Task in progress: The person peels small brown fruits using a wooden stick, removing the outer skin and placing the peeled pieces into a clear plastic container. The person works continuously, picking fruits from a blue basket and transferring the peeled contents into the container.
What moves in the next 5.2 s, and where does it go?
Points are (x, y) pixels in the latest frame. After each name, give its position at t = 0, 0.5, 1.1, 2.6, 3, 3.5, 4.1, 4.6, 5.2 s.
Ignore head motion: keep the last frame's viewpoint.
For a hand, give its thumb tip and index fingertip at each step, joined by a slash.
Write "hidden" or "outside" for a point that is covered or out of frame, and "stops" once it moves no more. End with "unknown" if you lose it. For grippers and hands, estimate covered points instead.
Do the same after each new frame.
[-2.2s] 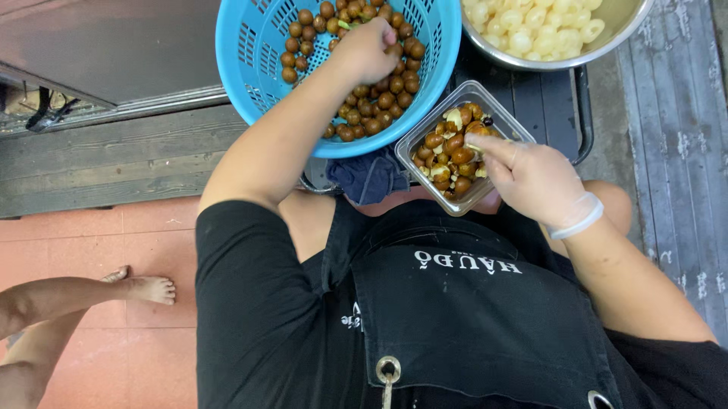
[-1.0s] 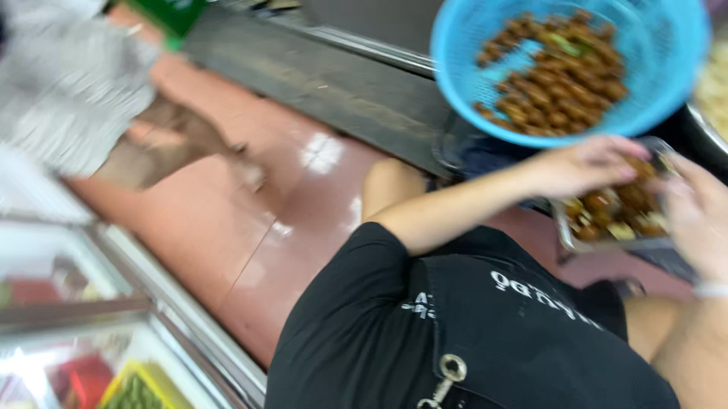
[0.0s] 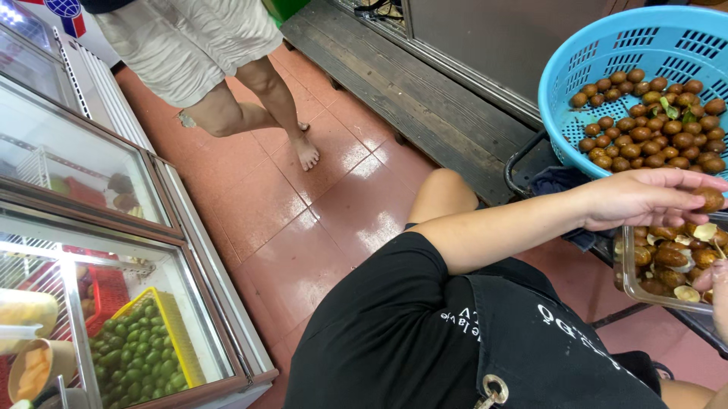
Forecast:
thin wooden stick: hidden hidden hidden outside outside outside outside outside (722, 255)
small brown longan fruit: (708, 200) (680, 216) (709, 221) (720, 238) outside outside outside outside (706, 241)
left hand: (693, 197)/(720, 188) (674, 198)/(693, 214) (696, 207)/(727, 209) (709, 234)/outside (717, 235)/outside outside outside outside/(714, 241) outside/(689, 245)

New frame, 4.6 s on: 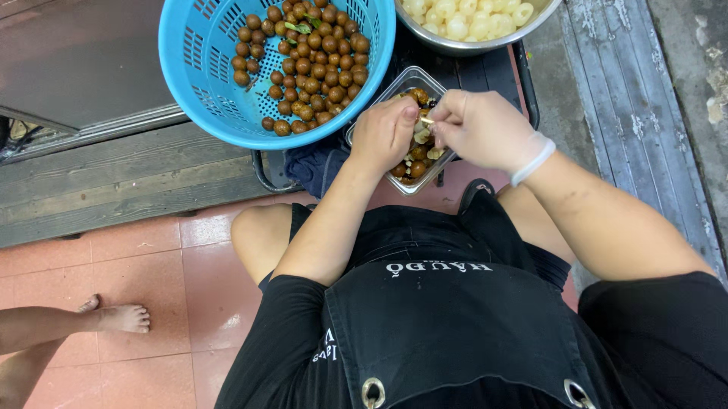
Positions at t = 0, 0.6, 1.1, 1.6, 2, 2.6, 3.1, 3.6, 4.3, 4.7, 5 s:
thin wooden stick: (428, 120) (423, 124) (467, 146) (426, 102) (440, 86) hidden hidden (396, 110) (434, 99) (437, 96) (465, 113)
small brown longan fruit: (417, 117) (410, 122) (402, 121) (410, 108) (413, 107) (426, 102) hidden hidden hidden hidden hidden
left hand: (414, 107)/(412, 119) (396, 93)/(409, 129) (391, 94)/(411, 128) (404, 119)/(409, 101) (399, 113)/(407, 95) (415, 117)/(415, 94) (319, 56)/(321, 46) (345, 53)/(337, 33) (358, 46)/(368, 27) (350, 15)/outside (381, 66)/(390, 41)
right hand: (434, 127)/(436, 122) (425, 125)/(427, 137) (430, 124)/(425, 137) (418, 114)/(419, 102) (428, 97)/(431, 97) (446, 111)/(430, 82) (498, 37)/outside (405, 118)/(390, 91) (439, 103)/(422, 93) (448, 110)/(431, 93) (437, 128)/(423, 106)

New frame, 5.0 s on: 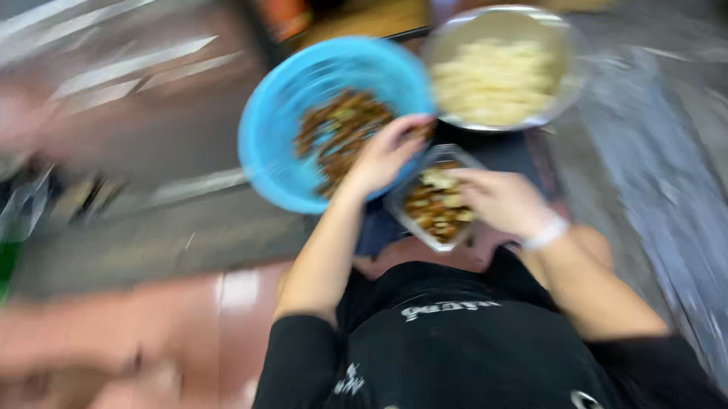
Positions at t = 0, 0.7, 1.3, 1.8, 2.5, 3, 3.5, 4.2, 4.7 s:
thin wooden stick: (489, 179) (561, 221) (558, 191) (555, 160) (539, 163) (464, 163) (450, 155) (449, 153) (448, 162)
small brown longan fruit: (421, 132) (432, 162) (427, 151) (432, 153) (434, 157) (443, 157) (435, 151) (439, 154) (444, 157)
left hand: (415, 141)/(423, 122) (425, 165)/(431, 148) (418, 156)/(426, 137) (422, 153)/(435, 139) (428, 153)/(439, 148) (436, 159)/(445, 144) (429, 158)/(434, 139) (432, 156)/(437, 141) (439, 155)/(444, 145)
right hand: (464, 192)/(451, 173) (477, 198)/(457, 181) (466, 163)/(451, 139) (457, 165)/(432, 138) (454, 163)/(434, 142) (468, 169)/(466, 153) (459, 163)/(451, 160) (456, 160)/(451, 155) (453, 165)/(453, 164)

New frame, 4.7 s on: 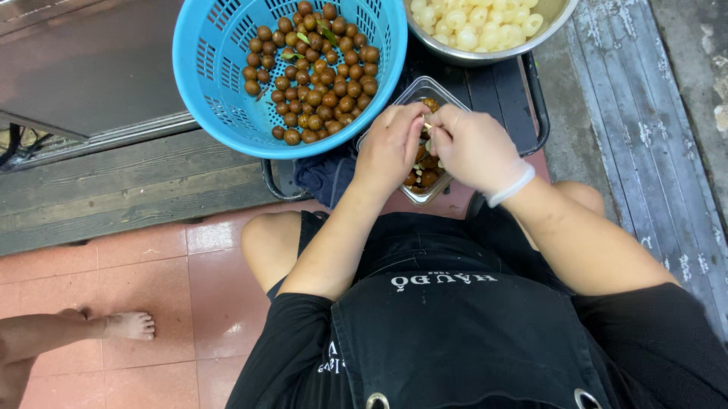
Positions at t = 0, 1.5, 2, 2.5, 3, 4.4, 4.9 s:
thin wooden stick: (428, 125) (417, 124) (416, 127) (419, 134) (427, 120) (445, 128) (492, 151)
small brown longan fruit: (423, 120) (402, 118) (404, 125) (405, 133) (416, 119) (427, 119) (422, 118)
left hand: (418, 118)/(424, 105) (380, 105)/(410, 108) (388, 112)/(410, 115) (393, 94)/(418, 135) (414, 115)/(422, 106) (414, 111)/(434, 110) (414, 111)/(429, 107)

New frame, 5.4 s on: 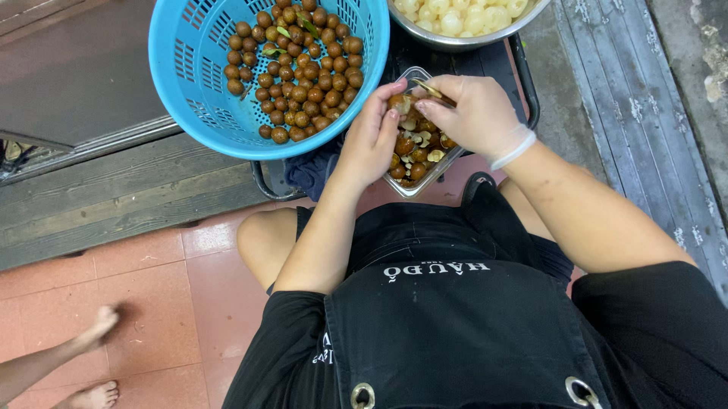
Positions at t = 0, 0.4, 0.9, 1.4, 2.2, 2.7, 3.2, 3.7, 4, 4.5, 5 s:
thin wooden stick: (435, 93) (423, 97) hidden hidden (450, 111) hidden hidden hidden hidden hidden (562, 130)
small brown longan fruit: (399, 105) hidden hidden hidden hidden (427, 116) hidden hidden hidden hidden hidden
small brown longan fruit: hidden hidden hidden hidden hidden hidden hidden hidden hidden (374, 76) (413, 101)
left hand: (395, 110)/(403, 85) (408, 118)/(418, 95) (427, 89)/(428, 72) (444, 88)/(446, 78) (437, 99)/(436, 87) (417, 108)/(421, 100) (388, 103)/(384, 75) (252, 56)/(249, 52) (261, 58)/(252, 50) (365, 83)/(380, 59) (406, 101)/(419, 83)
right hand: (422, 109)/(421, 95) (421, 107)/(408, 98) (443, 87)/(447, 90) (455, 90)/(460, 91) (452, 113)/(435, 87) (445, 126)/(420, 93) (515, 0)/outside (470, 241)/(406, 185) (426, 201)/(387, 171) (438, 130)/(416, 107) (444, 119)/(418, 81)

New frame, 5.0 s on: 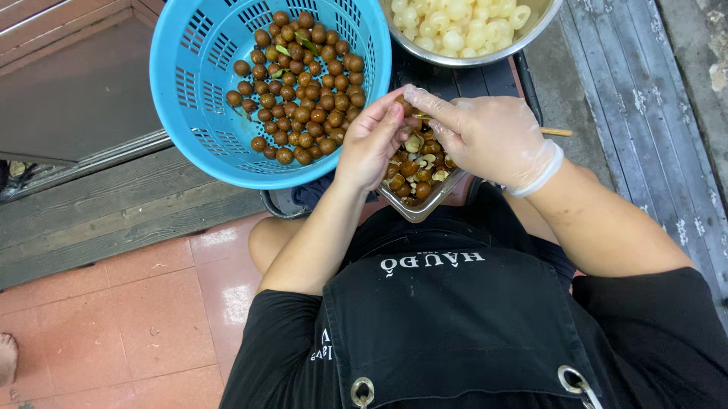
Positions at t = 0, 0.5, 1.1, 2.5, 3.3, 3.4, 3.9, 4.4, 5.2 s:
thin wooden stick: (552, 132) (545, 121) (442, 126) (428, 135) (427, 136) (424, 136) (428, 138) hidden hidden
small brown longan fruit: (404, 107) (410, 112) (409, 115) (413, 135) (415, 136) (412, 135) (418, 142) (414, 140) (420, 122)
left hand: (397, 107)/(410, 88) (405, 112)/(415, 96) (404, 125)/(410, 93) (406, 124)/(419, 129) (416, 135)/(421, 125) (416, 135)/(417, 126) (413, 137)/(416, 141) (396, 131)/(419, 148) (420, 128)/(427, 107)
right hand: (435, 124)/(406, 88) (437, 116)/(410, 94) (447, 136)/(445, 112) (433, 141)/(435, 135) (431, 141)/(435, 134) (430, 143)/(432, 135) (433, 146)/(433, 147) (435, 139)/(426, 156) (434, 134)/(434, 132)

